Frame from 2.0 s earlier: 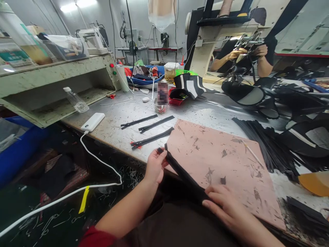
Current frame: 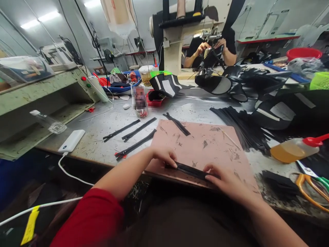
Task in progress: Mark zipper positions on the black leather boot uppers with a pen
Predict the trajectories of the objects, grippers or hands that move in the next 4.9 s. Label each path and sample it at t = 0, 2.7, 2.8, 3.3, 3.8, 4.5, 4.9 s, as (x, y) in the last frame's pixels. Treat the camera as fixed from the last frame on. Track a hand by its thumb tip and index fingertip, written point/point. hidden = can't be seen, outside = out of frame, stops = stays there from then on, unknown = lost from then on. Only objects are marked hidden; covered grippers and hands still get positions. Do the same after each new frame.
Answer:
long black zipper: (178, 124) (87, 139) (86, 138) (97, 132) stops
long black zipper: (191, 171) hidden hidden (202, 168) stops
black leather boot upper with buckle: (167, 84) (167, 84) (167, 84) (164, 86) (183, 66) (187, 123) (189, 127)
left hand: (178, 171)/(173, 169) (100, 127)/(96, 127) (102, 125)/(98, 125) (159, 90)/(155, 88) (182, 26)/(174, 5) (180, 129)/(182, 130) (176, 133)/(174, 121)

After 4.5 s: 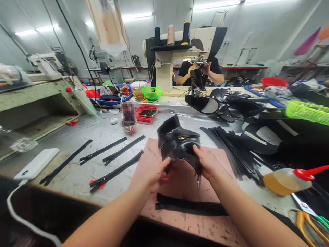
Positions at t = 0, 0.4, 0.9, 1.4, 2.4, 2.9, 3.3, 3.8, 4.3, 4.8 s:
long black zipper: (198, 207) (198, 207) (198, 207) (198, 207) (179, 207) (178, 207) (178, 207) (193, 208) (194, 207) (197, 207)
black leather boot upper with buckle: (179, 145) (181, 149) (190, 139) (189, 157) (191, 170) (191, 170) (191, 170) (190, 170) (190, 169) (191, 167)
left hand: (170, 158)/(173, 157) (166, 160)/(164, 145) (176, 144)/(172, 142) (178, 171)/(175, 157) (165, 219)/(171, 204) (164, 218)/(170, 205) (164, 217)/(170, 204) (170, 221)/(172, 207) (177, 222)/(179, 199) (185, 224)/(186, 199)
right hand: (190, 146)/(189, 146) (195, 148)/(196, 150) (185, 173)/(183, 169) (185, 168)/(187, 181) (180, 194)/(184, 210) stops

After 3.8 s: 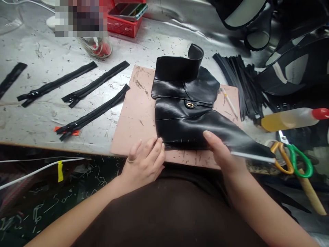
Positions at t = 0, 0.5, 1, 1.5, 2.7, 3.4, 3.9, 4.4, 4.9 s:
long black zipper: (188, 148) (187, 145) (188, 144) (190, 142) (190, 138) (195, 139) (193, 139) (192, 142) (191, 144)
black leather boot upper with buckle: (189, 111) (190, 110) (192, 108) (191, 104) (194, 85) (203, 85) (200, 86) (197, 106) (192, 107)
left hand: (162, 160)/(165, 149) (170, 160)/(174, 142) (177, 159)/(180, 140) (180, 163)/(182, 144) (175, 158)/(178, 143) (183, 160)/(178, 139) (169, 137)/(168, 139) (170, 141)/(171, 142) (168, 142)/(171, 143)

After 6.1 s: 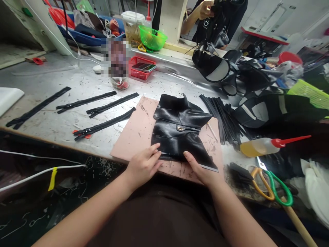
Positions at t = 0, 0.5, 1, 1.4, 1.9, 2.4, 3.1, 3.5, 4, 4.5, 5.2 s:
long black zipper: (178, 159) (178, 158) (177, 157) (177, 154) (178, 153) (181, 161) (184, 162) (185, 163) (188, 162) (179, 161) (179, 158)
black leather boot upper with buckle: (180, 128) (179, 128) (176, 117) (176, 114) (179, 115) (178, 116) (180, 117) (179, 117) (179, 117) (182, 130) (181, 130)
left hand: (160, 160)/(161, 154) (161, 158)/(162, 152) (158, 156)/(158, 155) (155, 156)/(154, 154) (153, 150)/(158, 150) (152, 153)/(158, 154) (159, 147)/(156, 147) (158, 146)/(157, 149) (158, 148)/(161, 151) (158, 150)/(159, 154) (159, 151)/(162, 147)
right hand: (185, 152)/(186, 142) (186, 146)/(185, 146) (160, 128)/(164, 134) (154, 122)/(161, 125) (160, 118)/(164, 125) (163, 119)/(166, 127) (165, 121)/(167, 127) (165, 121)/(168, 128) (176, 127)/(178, 135) (191, 158)/(188, 148) (192, 157)/(189, 145)

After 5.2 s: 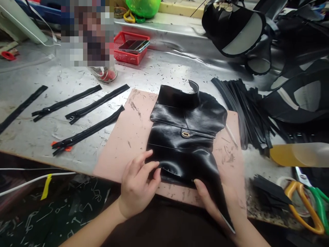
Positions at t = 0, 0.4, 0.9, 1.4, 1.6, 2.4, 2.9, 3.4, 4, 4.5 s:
long black zipper: (181, 182) (180, 181) (180, 180) (180, 180) (181, 178) (188, 176) (193, 177) (185, 172) (185, 172) (171, 168)
thin white marking pen: (231, 136) (231, 136) (231, 136) (231, 136) (231, 136) (231, 136) (231, 136) (233, 132) (260, 205) (190, 200)
left hand: (154, 168)/(158, 164) (152, 173)/(156, 170) (154, 182)/(159, 174) (165, 192)/(166, 175) (168, 196)/(168, 175) (180, 212)/(182, 187) (188, 215)/(191, 188) (190, 207)/(190, 193) (149, 192)/(154, 180) (154, 187)/(156, 179)
right hand: (199, 179)/(196, 163) (201, 177)/(201, 156) (200, 179)/(202, 156) (198, 178)/(198, 158) (198, 178)/(195, 164) (214, 178)/(213, 178) (211, 176)/(212, 178) (235, 149)/(233, 144) (251, 198)/(231, 185) (180, 183)/(177, 185)

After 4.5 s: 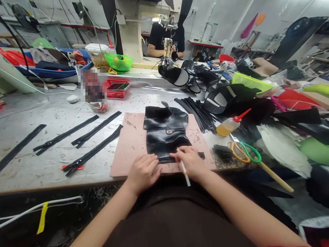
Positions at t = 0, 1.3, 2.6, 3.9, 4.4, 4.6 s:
long black zipper: (168, 160) (173, 159) (187, 153) (175, 156) (169, 153) (175, 156)
black leather boot upper with buckle: (167, 132) (167, 132) (165, 126) (166, 122) stops
thin white marking pen: (184, 169) (195, 170) (207, 165) (167, 154) (162, 144) (165, 143)
left hand: (159, 167)/(160, 163) (159, 165)/(160, 160) (177, 153)/(181, 156) (156, 150)/(153, 149) (157, 157)/(159, 150) (154, 157)/(161, 157)
right hand: (175, 160)/(174, 163) (190, 159)/(182, 158) (202, 155)/(199, 155) (159, 146)/(156, 147) (159, 142)/(157, 142) (160, 144)/(159, 143)

